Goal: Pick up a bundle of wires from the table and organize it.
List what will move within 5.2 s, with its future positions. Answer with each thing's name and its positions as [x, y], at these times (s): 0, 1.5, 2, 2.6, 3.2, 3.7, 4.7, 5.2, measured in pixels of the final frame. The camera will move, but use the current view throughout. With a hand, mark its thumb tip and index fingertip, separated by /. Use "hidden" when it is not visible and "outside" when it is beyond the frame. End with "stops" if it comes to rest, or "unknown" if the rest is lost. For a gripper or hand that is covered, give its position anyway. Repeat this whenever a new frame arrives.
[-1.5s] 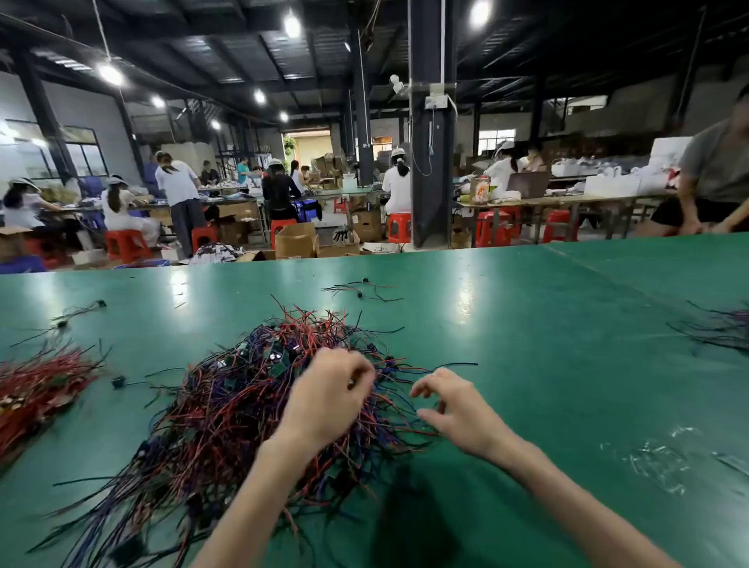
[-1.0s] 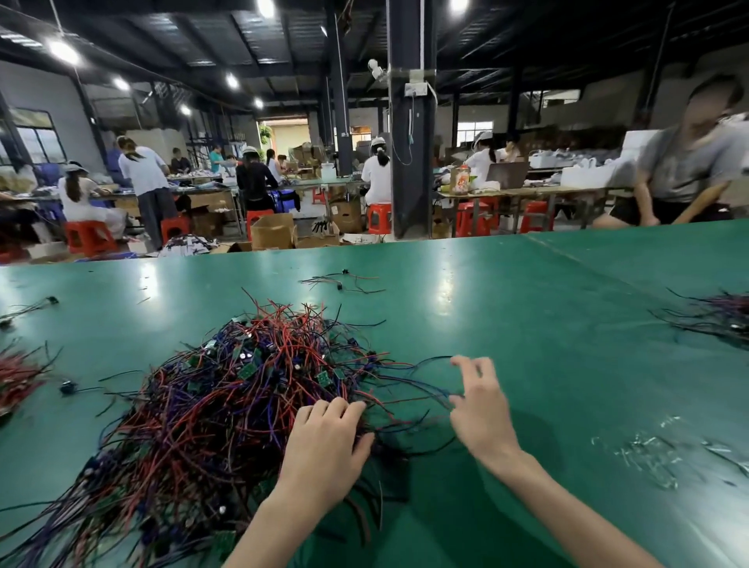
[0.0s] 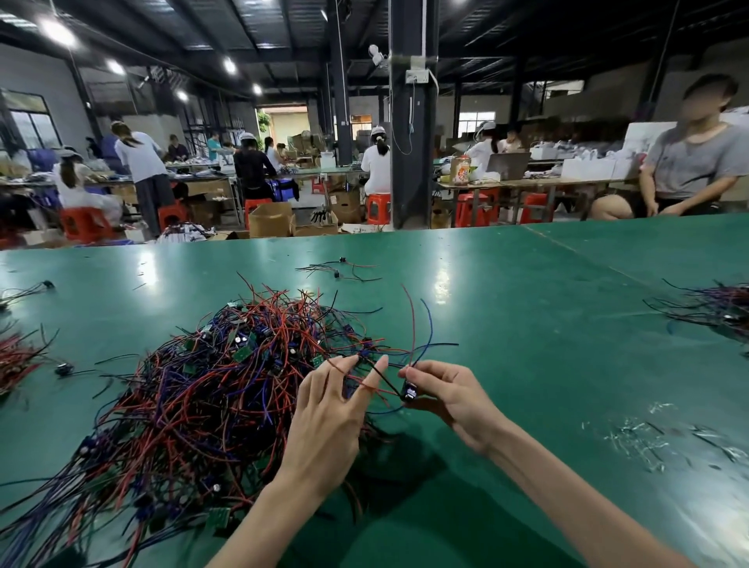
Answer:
small circuit module with red, blue and black wires: [410, 390] [412, 430] [412, 429] [408, 445] [403, 455] [400, 458] [389, 434] [403, 424]
left hand: [356, 410]/[379, 360] [416, 439]/[425, 444] [410, 437]/[424, 417] [419, 426]/[428, 446] [417, 439]/[432, 458] [414, 442]/[427, 462] [387, 407]/[413, 427] [404, 434]/[417, 440]
right hand: [403, 375]/[396, 379] [419, 371]/[416, 379] [435, 358]/[438, 357] [432, 359]/[436, 368] [438, 356]/[442, 367] [442, 358]/[443, 371] [386, 422]/[390, 427] [394, 411]/[394, 420]

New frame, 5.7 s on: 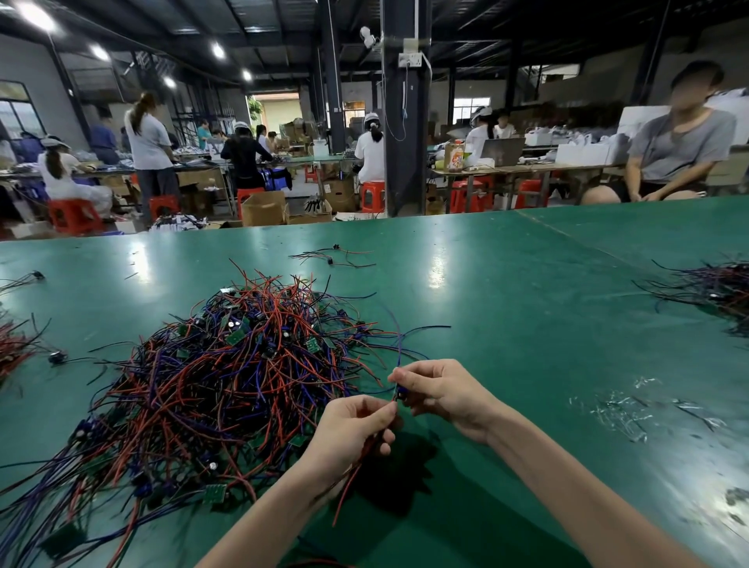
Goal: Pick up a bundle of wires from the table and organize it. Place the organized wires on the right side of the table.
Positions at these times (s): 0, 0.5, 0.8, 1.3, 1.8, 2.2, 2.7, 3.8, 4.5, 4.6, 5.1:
small circuit module with red, blue and black wires: [399, 391] [402, 377] [414, 368] [439, 354] [453, 354] [448, 352] [443, 356] [518, 351] [524, 351] stops
left hand: [397, 406]/[395, 417] [397, 411]/[409, 423] [400, 417]/[416, 430] [402, 420]/[417, 428] [409, 420]/[420, 427] [417, 435]/[424, 451] [430, 420]/[432, 432] [418, 426]/[430, 437] [404, 419]/[417, 424] [402, 416]/[416, 421] [381, 405]/[398, 409]
right hand: [389, 377]/[389, 385] [396, 380]/[397, 373] [405, 371]/[406, 366] [423, 365]/[429, 349] [437, 361]/[444, 350] [431, 361]/[437, 349] [429, 368]/[435, 356] [512, 348]/[516, 335] [435, 350]/[434, 340] [408, 354]/[416, 349] [396, 323]/[398, 327]

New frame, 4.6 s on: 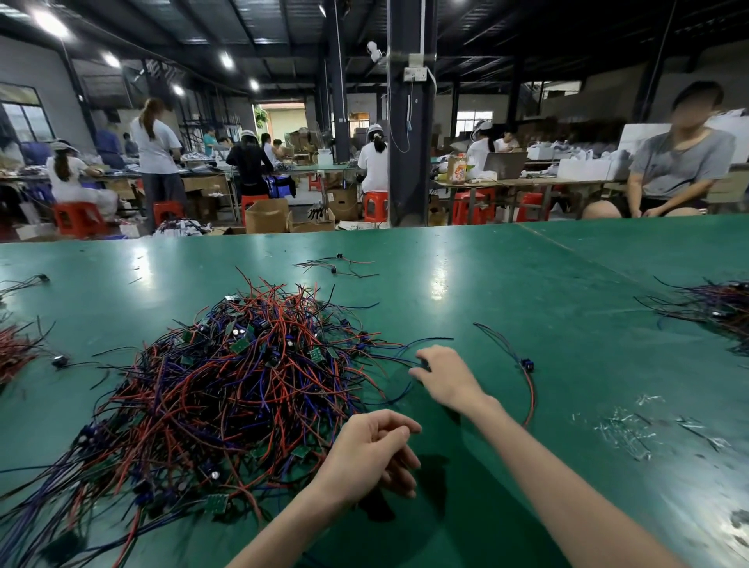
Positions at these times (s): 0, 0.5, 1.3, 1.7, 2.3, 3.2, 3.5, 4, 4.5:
small circuit module with red, blue and black wires: hidden [371, 338] [390, 394] [400, 405] [398, 425] [392, 443] [384, 445] stops
left hand: [405, 429]/[419, 434] [384, 417]/[402, 421] [388, 396]/[397, 390] [398, 410]/[407, 403] [399, 411]/[398, 417] [412, 422]/[415, 441] [403, 425]/[412, 435] stops
right hand: [411, 366]/[419, 360] [401, 334]/[402, 339] [396, 401]/[415, 438] [391, 394]/[391, 400] [391, 393]/[396, 397] [440, 352]/[446, 358] [451, 344]/[455, 357] [456, 348]/[457, 354] [453, 351]/[461, 359]

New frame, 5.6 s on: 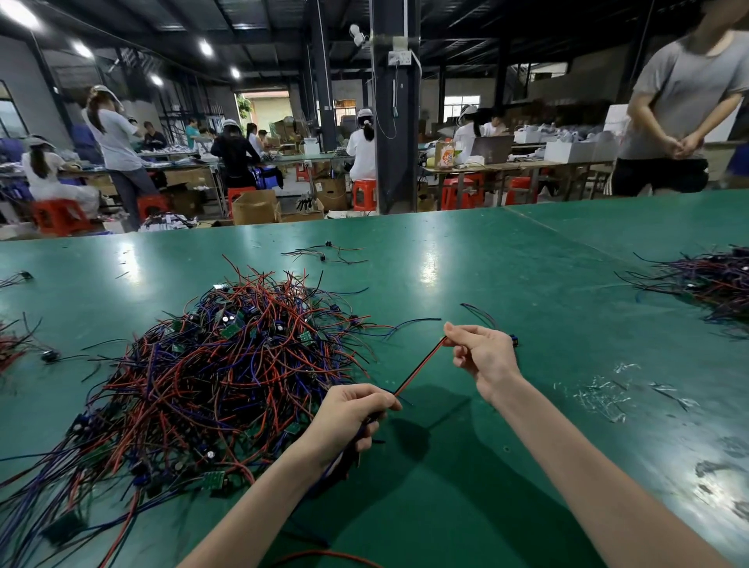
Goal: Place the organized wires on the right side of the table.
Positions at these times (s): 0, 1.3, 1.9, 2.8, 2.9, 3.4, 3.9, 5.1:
small circuit module with red, blue and black wires: [371, 418] [364, 413] [374, 383] [391, 370] [394, 368] [437, 340] [450, 332] [452, 335]
left hand: [391, 402]/[399, 412] [381, 394]/[389, 404] [380, 373]/[383, 390] [390, 397]/[394, 401] [390, 397]/[396, 400] [393, 406]/[402, 412] [387, 396]/[396, 412] [387, 401]/[390, 424]
right hand: [442, 327]/[447, 334] [437, 316]/[427, 338] [382, 371]/[387, 373] [380, 381]/[378, 371] [383, 381]/[382, 371] [423, 351]/[428, 344] [436, 339]/[440, 336] [438, 344]/[443, 335]

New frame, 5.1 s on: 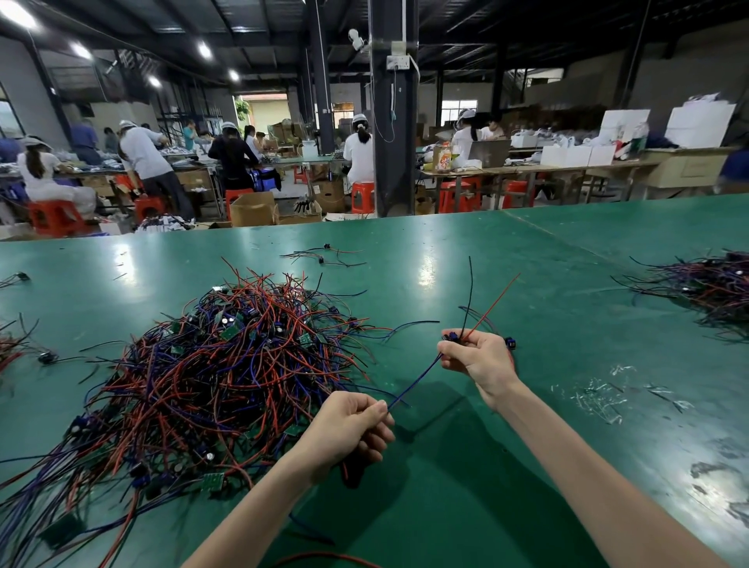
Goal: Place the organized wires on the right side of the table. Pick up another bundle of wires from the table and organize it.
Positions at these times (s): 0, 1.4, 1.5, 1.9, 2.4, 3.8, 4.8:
small circuit module with red, blue and black wires: [452, 337] [498, 290] [513, 305] [524, 325] [522, 335] [516, 339] [516, 339]
small circuit module with red, blue and black wires: hidden hidden hidden hidden hidden [322, 342] [409, 345]
left hand: [386, 403]/[390, 426] [393, 395]/[393, 408] [392, 396]/[392, 407] [389, 399]/[392, 408] [388, 402]/[393, 408] [369, 418]/[360, 415] [336, 362]/[334, 360]
right hand: [437, 346]/[442, 338] [496, 292]/[495, 290] [513, 309]/[517, 306] [522, 325]/[526, 320] [518, 330]/[521, 331] [318, 341]/[323, 336] [418, 351]/[398, 346]

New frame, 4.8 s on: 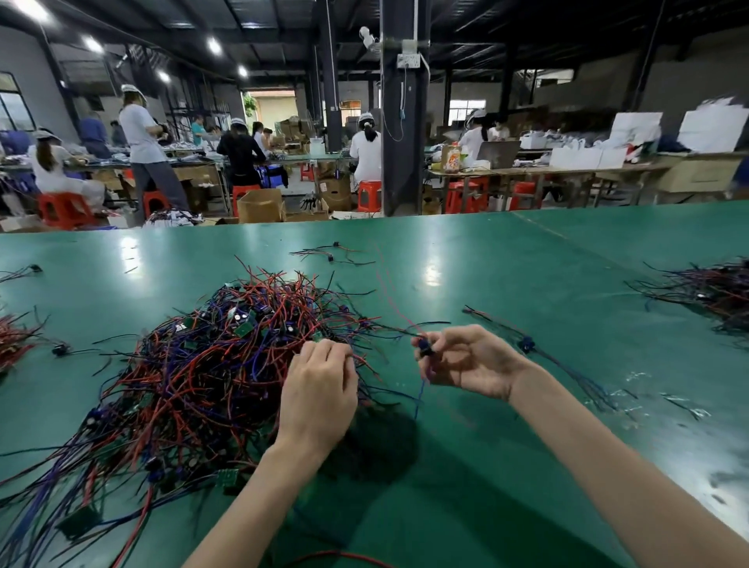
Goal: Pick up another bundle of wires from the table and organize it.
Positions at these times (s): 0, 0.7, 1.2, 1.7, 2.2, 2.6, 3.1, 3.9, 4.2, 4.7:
small circuit module with red, blue and black wires: [424, 347] [403, 388] [398, 390] [398, 395] [398, 396] [395, 400] [393, 408] [395, 412] [402, 415] [408, 417]
left hand: [349, 361]/[347, 359] [398, 400]/[405, 401] [401, 396]/[400, 401] [401, 401]/[397, 407] [399, 399]/[400, 408] [404, 389]/[402, 401] [399, 403]/[402, 410] [404, 406]/[404, 417] [407, 410]/[415, 419] [416, 410]/[422, 422]
right hand: [432, 353]/[412, 347] [404, 386]/[401, 375] [396, 376]/[405, 384] [436, 349]/[437, 358] [446, 341]/[447, 341] [447, 336]/[442, 339] [446, 336]/[445, 344] [445, 341]/[444, 337] [455, 331]/[450, 342] [458, 345]/[458, 346]

